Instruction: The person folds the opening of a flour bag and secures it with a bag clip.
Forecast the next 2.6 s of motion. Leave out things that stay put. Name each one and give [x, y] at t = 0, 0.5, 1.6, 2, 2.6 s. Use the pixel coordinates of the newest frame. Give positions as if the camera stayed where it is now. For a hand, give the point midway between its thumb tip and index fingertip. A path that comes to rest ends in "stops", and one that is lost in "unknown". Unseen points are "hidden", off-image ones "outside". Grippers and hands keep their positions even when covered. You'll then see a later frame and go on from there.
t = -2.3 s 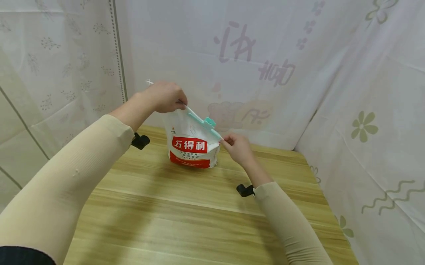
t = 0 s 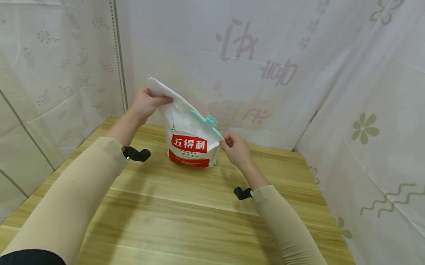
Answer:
left hand: [178, 96] [168, 101] [176, 126] [175, 128] [172, 125]

